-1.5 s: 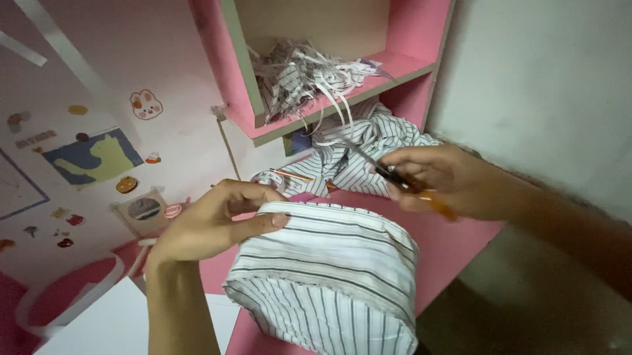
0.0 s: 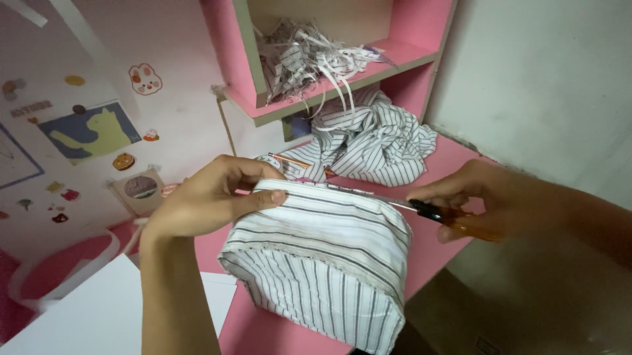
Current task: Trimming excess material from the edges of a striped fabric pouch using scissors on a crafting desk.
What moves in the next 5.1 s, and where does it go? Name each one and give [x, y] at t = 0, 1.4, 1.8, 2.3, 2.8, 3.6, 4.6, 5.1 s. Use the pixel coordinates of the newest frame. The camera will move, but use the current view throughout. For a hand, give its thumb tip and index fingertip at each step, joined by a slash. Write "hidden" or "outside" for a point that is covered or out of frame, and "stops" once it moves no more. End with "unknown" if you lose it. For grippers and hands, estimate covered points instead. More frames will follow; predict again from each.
striped fabric pouch: [318, 258] [313, 260] [310, 258] [309, 263] [308, 263] [308, 262] [304, 263] [302, 263]
orange-handled scissors: [423, 209] [409, 206] [407, 203] [392, 205] [394, 203] [392, 201] [385, 205] [368, 205]
left hand: [285, 196]/[285, 206] [284, 197]/[275, 209] [281, 196]/[276, 204] [280, 200]/[279, 207] [279, 199]/[270, 208] [278, 199]/[274, 207] [276, 196]/[272, 207] [275, 203]/[267, 210]
right hand: [436, 243]/[390, 207] [421, 235]/[374, 197] [419, 231]/[377, 196] [398, 232]/[355, 211] [404, 234]/[362, 204] [394, 227]/[347, 208] [392, 235]/[352, 204] [378, 234]/[349, 195]

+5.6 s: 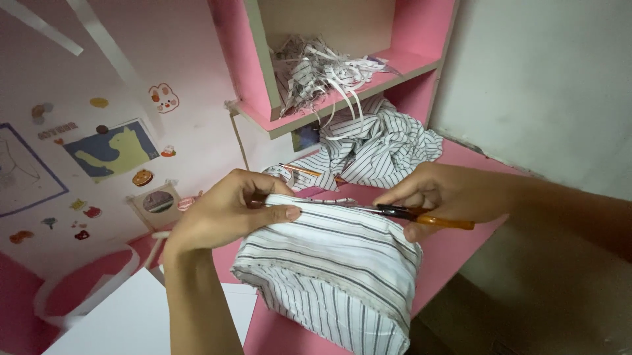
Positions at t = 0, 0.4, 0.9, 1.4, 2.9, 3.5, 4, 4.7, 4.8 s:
striped fabric pouch: [330, 270] [331, 273] [330, 272] [325, 271] [321, 249] [312, 242] [306, 236] [328, 278] [324, 271]
orange-handled scissors: [391, 211] [383, 211] [384, 210] [378, 207] [354, 192] [424, 191] [407, 201] [401, 218] [399, 223]
thin striped fabric trimming: [334, 200] [334, 200] [334, 200] [315, 192] [317, 133] hidden hidden hidden hidden
left hand: [298, 216]/[297, 214] [297, 220]/[295, 217] [302, 216]/[299, 217] [324, 146]/[342, 198] [318, 140]/[323, 131] [277, 20]/[281, 18] [335, 54]/[314, 45] [309, 205]/[324, 183] [311, 217]/[319, 203]
right hand: [399, 247]/[356, 213] [392, 243]/[358, 210] [394, 245]/[359, 212] [392, 226]/[355, 213] [364, 228]/[330, 214] [422, 179]/[421, 187] [424, 208]/[417, 207] [404, 233]/[396, 217] [403, 234]/[393, 212]

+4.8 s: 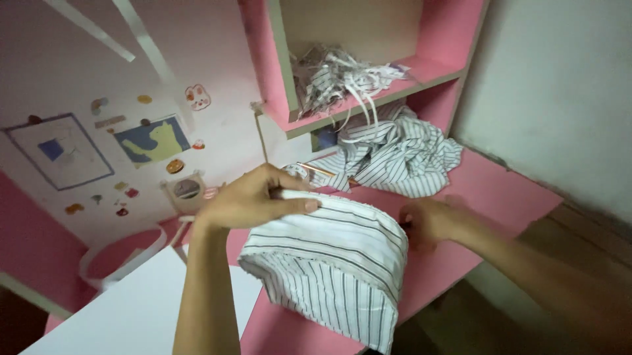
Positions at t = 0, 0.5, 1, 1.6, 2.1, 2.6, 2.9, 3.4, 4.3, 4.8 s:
striped fabric pouch: [326, 262] [321, 222] [330, 237] [330, 253] [328, 246] [323, 247] [322, 247] [326, 250] [328, 244] [323, 248]
orange-handled scissors: [406, 227] [400, 242] stops
sewing needle with thread: hidden hidden hidden hidden [392, 229] [372, 259] [404, 243] [448, 240] [390, 239] [379, 267]
left hand: [314, 210]/[324, 199] [304, 192]/[312, 179] [325, 266]/[334, 258] [318, 267]/[324, 249] [354, 294]/[358, 285] [350, 294]/[352, 293] [343, 294]/[348, 289] [353, 297]/[357, 295] [277, 244]/[273, 223] [269, 237]/[270, 231]
right hand: [408, 237]/[401, 215] [361, 190]/[350, 167] [370, 239]/[369, 240] [392, 250]/[380, 245] [398, 229]/[394, 234] [384, 261]/[378, 259] [407, 247]/[408, 258] [455, 246]/[449, 238] [400, 233]/[393, 233] [389, 275]/[379, 274]

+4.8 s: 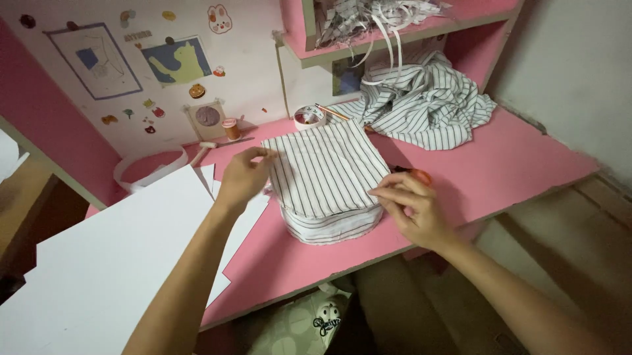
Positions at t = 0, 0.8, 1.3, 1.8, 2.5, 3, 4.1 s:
striped fabric pouch: [326, 180] [325, 171] [358, 128] [368, 151] [361, 156] stops
sewing needle with thread: [370, 192] [359, 179] [376, 83] [416, 124] [390, 182] [382, 194] [376, 199]
left hand: [272, 156]/[275, 152] [342, 190]/[347, 177] [357, 98]/[363, 86] [372, 181]/[375, 188] [371, 199]/[373, 203] [368, 199]/[369, 200] [368, 189]/[366, 196]
right hand: [379, 201]/[369, 199] [368, 177]/[359, 178] [387, 80]/[378, 81] [429, 115]/[416, 88] [397, 181]/[393, 181] [393, 191]/[386, 197] [385, 192]/[380, 202]

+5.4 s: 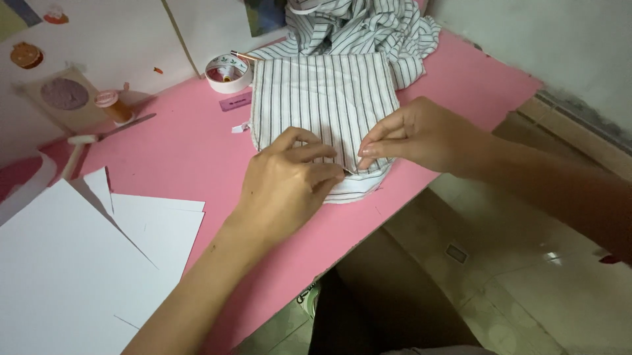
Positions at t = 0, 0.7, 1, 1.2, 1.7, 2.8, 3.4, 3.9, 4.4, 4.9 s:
sewing needle with thread: [357, 166] [356, 172] [355, 176] [356, 179] [352, 170] [345, 166] [348, 168] [352, 162] [354, 167] [345, 172]
left hand: [337, 171]/[338, 180] [338, 167]/[327, 181] [337, 173]/[336, 178] [340, 167]/[331, 180] [334, 169]/[329, 178] [333, 172]/[331, 171] [336, 171]/[335, 168] [339, 170]/[350, 164] [335, 179]/[340, 172] [332, 166]/[336, 159]
right hand: [366, 151]/[358, 155] [361, 164]/[357, 167] [364, 174]/[360, 171] [362, 181]/[356, 175] [358, 163]/[355, 167] [353, 152]/[344, 154] [354, 162]/[347, 164] [355, 156]/[345, 161] [357, 158]/[349, 161] [356, 167]/[352, 175]

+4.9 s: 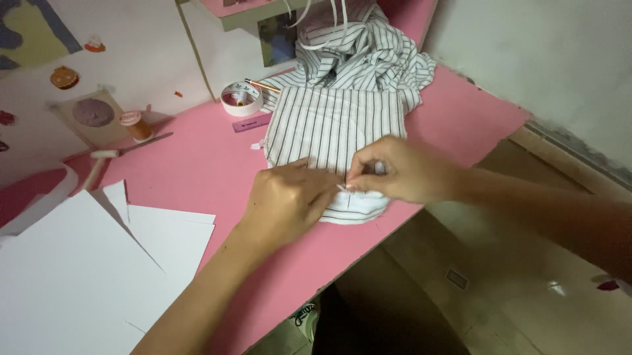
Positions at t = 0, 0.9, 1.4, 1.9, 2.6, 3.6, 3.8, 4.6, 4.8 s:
striped fabric pouch: [334, 151] [304, 163] [288, 156] [265, 144] [306, 184] [325, 175] [326, 179] [295, 183] [296, 178]
sewing needle with thread: [348, 191] [310, 131] [304, 119] [376, 83] [321, 122] [346, 109] [345, 110] [319, 146] [326, 149]
left hand: [335, 186]/[339, 180] [288, 132]/[296, 147] [272, 119]/[278, 106] [261, 125]/[264, 115] [293, 140]/[304, 130] [297, 145]/[305, 120] [297, 149]/[310, 138] [302, 167]/[311, 151] [312, 161]/[313, 172]
right hand: [357, 187]/[354, 194] [326, 144]/[319, 140] [325, 117]/[313, 136] [378, 82]/[372, 81] [326, 124]/[307, 117] [355, 109]/[340, 99] [353, 107]/[341, 99] [327, 149]/[314, 142] [331, 153]/[324, 152]

